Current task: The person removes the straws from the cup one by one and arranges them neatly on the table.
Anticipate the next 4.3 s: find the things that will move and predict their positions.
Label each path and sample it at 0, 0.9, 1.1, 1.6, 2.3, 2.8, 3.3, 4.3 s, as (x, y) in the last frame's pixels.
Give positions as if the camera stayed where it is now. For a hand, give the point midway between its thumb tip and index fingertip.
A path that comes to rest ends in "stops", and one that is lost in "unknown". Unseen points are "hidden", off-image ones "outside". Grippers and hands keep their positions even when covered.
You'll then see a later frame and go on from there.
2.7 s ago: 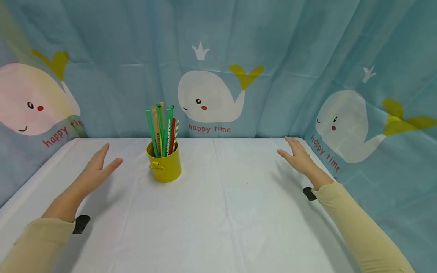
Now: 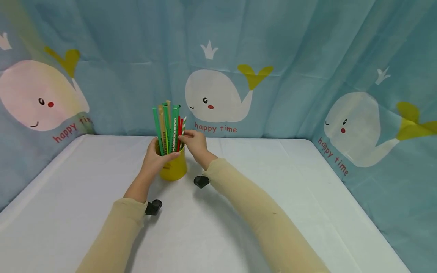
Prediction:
green and white striped straw: (182, 135) (204, 127) (214, 128) (216, 141) (216, 155) stops
right hand: (174, 133) (204, 115) (215, 113) (210, 131) (208, 150) (209, 157) stops

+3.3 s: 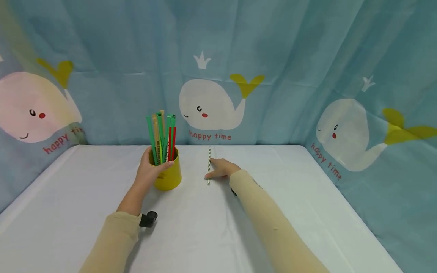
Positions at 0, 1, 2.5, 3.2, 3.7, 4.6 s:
red straw: (173, 145) (173, 145) (173, 145) (172, 144) (178, 143) (198, 132)
right hand: (203, 168) (205, 166) (168, 140) (163, 145) (170, 143) (196, 125)

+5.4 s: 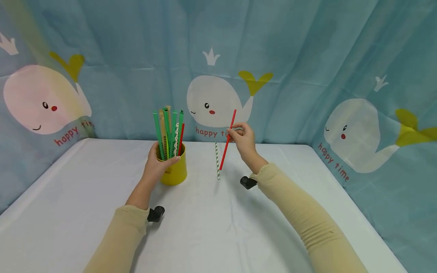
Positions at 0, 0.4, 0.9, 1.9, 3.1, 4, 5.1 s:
red straw: (228, 140) (232, 142) (233, 151) (230, 162) (228, 161) (227, 162) (229, 157)
right hand: (225, 127) (226, 136) (226, 146) (223, 157) (220, 164) (220, 162) (191, 142)

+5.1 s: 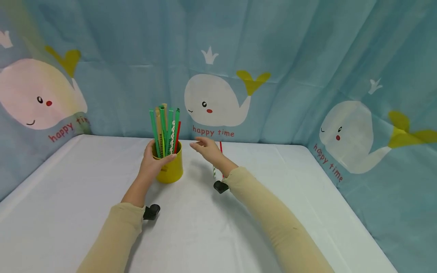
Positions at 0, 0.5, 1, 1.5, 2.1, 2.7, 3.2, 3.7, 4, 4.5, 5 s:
red straw: (178, 139) (178, 139) (179, 138) (188, 134) (211, 129) (233, 135) (234, 146) (232, 157) (231, 163) stops
right hand: (187, 141) (172, 138) (170, 140) (181, 132) (212, 122) (234, 123) (228, 141) (226, 155) (226, 159) (227, 165) (225, 164)

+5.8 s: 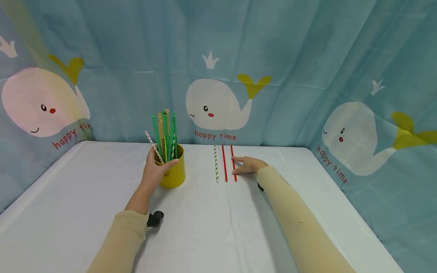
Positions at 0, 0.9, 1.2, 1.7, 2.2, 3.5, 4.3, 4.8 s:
white patterned straw: (154, 147) (154, 147) (154, 147) (154, 147) (154, 147) (175, 147) (218, 128) (240, 149)
left hand: (159, 151) (162, 151) (155, 154) (159, 157) (160, 158) (158, 151) (168, 151) (167, 151)
right hand: (228, 165) (228, 164) (228, 162) (205, 147) (159, 138) (166, 142) (221, 117) (236, 130)

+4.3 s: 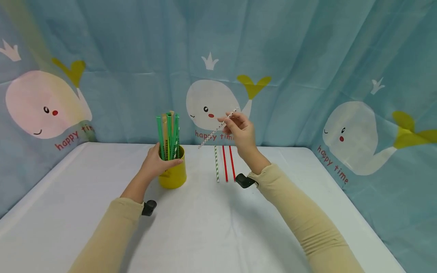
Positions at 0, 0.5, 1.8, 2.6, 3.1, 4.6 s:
white patterned straw: (218, 128) (240, 149) (244, 164) (241, 167) (240, 166) (242, 170)
right hand: (220, 117) (236, 131) (238, 158) (236, 168) (234, 168) (228, 156)

